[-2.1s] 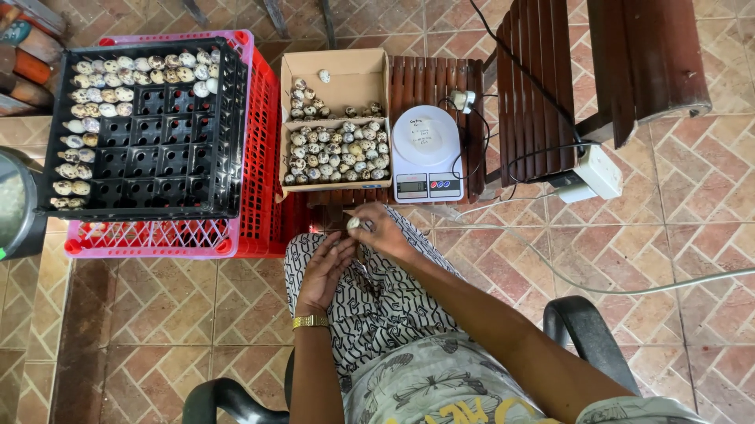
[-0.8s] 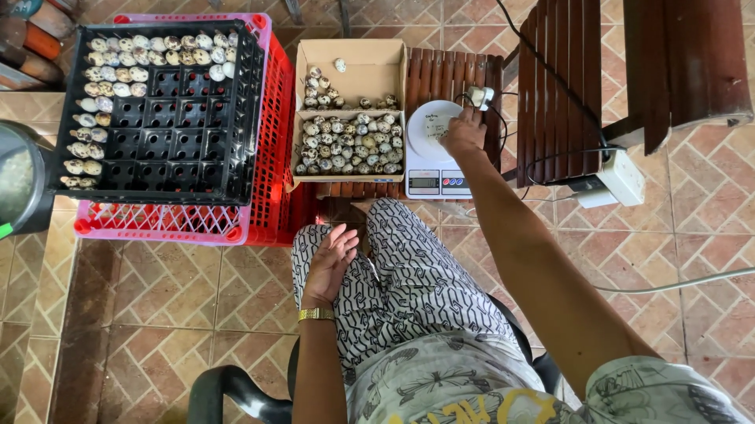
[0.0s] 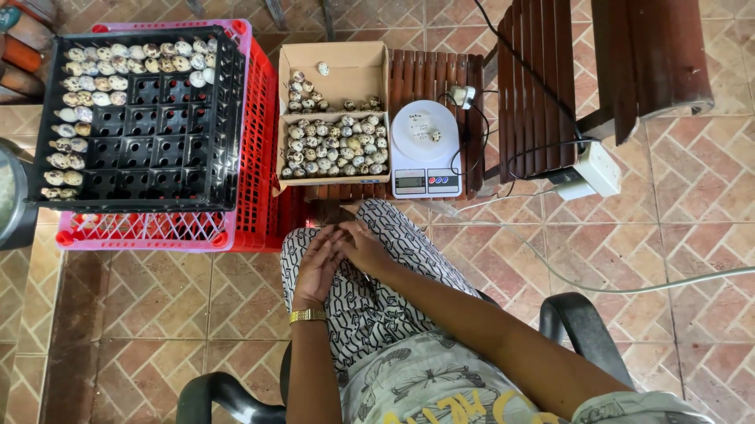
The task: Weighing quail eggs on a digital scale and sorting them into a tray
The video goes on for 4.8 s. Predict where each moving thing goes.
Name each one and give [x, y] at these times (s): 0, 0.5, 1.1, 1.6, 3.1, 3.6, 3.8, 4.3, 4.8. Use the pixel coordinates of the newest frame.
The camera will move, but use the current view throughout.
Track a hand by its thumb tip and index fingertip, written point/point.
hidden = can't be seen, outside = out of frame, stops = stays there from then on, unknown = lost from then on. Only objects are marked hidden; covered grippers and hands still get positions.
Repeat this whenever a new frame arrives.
right hand: [339, 243]/[340, 226] [340, 246]/[341, 228] [337, 248]/[341, 228] [337, 248]/[341, 228] [348, 232]/[351, 215] [436, 134]/[442, 126] [436, 131]/[441, 120] [439, 128]/[441, 122] [443, 124]/[444, 121]

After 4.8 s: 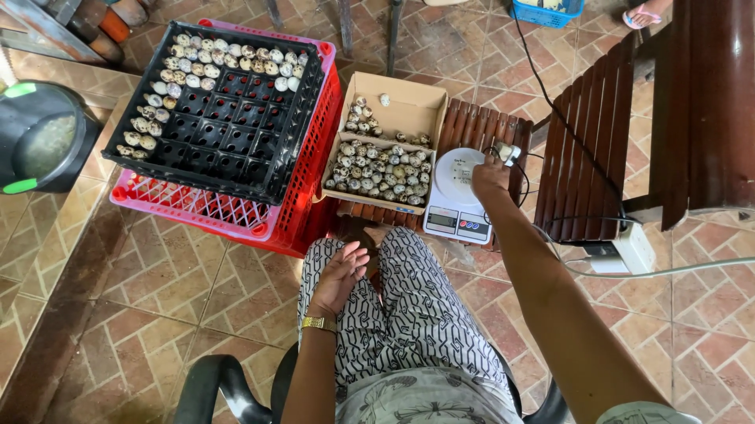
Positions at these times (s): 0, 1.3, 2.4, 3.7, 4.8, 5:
left hand: [353, 259]/[357, 242] [354, 261]/[357, 244] [356, 260]/[360, 245] [274, 124]/[277, 107] [290, 108]/[293, 91] [289, 108]/[293, 91]
right hand: [482, 176]/[483, 173] [427, 176]/[434, 171] [419, 181]/[426, 170] [377, 273]/[376, 264] stops

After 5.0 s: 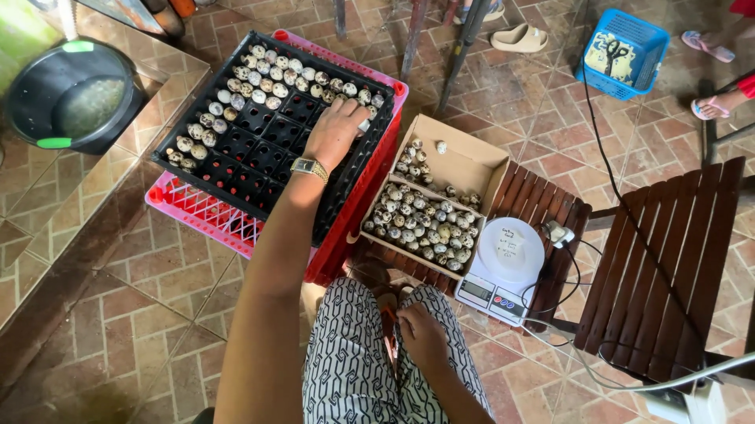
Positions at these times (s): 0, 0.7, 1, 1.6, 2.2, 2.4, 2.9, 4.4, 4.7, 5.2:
greyish lightly speckled quail egg: hidden hidden hidden [409, 286] [416, 308] [417, 315] [531, 237] [546, 258] stops
pale whitish quail egg: [363, 125] [365, 123] [338, 102] [403, 269] [412, 300] [408, 299] [381, 293] stops
left hand: [358, 132]/[367, 115] [359, 129]/[364, 113] [339, 108]/[335, 94] [393, 268]/[397, 257] [402, 296]/[402, 292] [398, 294]/[398, 289] [365, 285]/[377, 284] stops
right hand: [402, 323]/[401, 316] [403, 320]/[402, 315] [403, 319]/[403, 315] [431, 302]/[425, 296] [413, 307]/[418, 297] [403, 314]/[413, 300] [513, 230]/[524, 233] [483, 275]/[496, 264] [420, 319]/[429, 291] [417, 320]/[423, 291]

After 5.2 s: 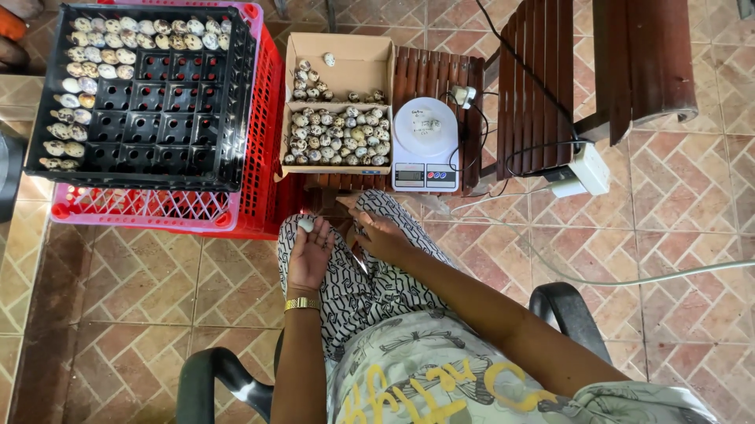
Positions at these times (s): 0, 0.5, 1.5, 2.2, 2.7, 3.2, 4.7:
right hand: [358, 235]/[352, 208] [359, 235]/[351, 210] [359, 234]/[352, 212] [359, 232]/[353, 211] [359, 234]/[353, 213] [410, 156]/[413, 143] [436, 133]/[442, 122]

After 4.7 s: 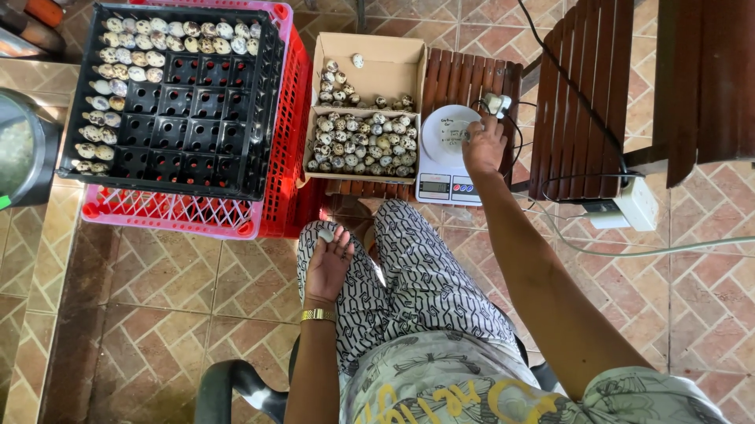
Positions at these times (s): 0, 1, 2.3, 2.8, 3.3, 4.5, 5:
pale whitish quail egg: [326, 234] [326, 234] [322, 238] [335, 239] [345, 237] [455, 136] [458, 137]
left hand: [319, 238]/[329, 236] [318, 238]/[330, 236] [315, 241]/[328, 237] [326, 239]/[335, 249] [338, 235]/[344, 244] [332, 239]/[343, 227] [330, 237]/[339, 225]
right hand: [463, 143]/[471, 132] [459, 142]/[473, 132] [363, 173]/[370, 164] [335, 233]/[337, 219] [341, 244]/[345, 229] [454, 134]/[467, 128] [348, 266]/[347, 225]

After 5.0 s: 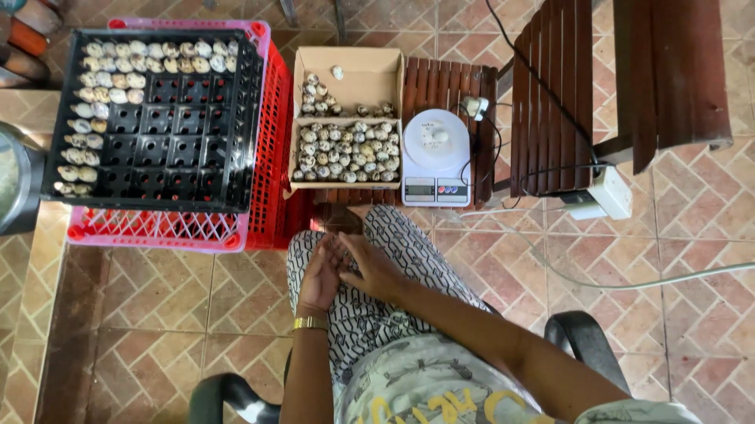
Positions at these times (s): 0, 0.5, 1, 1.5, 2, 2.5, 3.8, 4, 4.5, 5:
right hand: [342, 272]/[338, 231] [349, 263]/[347, 225] [352, 264]/[345, 228] [351, 264]/[343, 231] [351, 264]/[343, 230] [350, 263]/[344, 227] [441, 141]/[443, 131] [441, 141]/[444, 130] [445, 145]/[452, 131] [440, 140]/[449, 132]

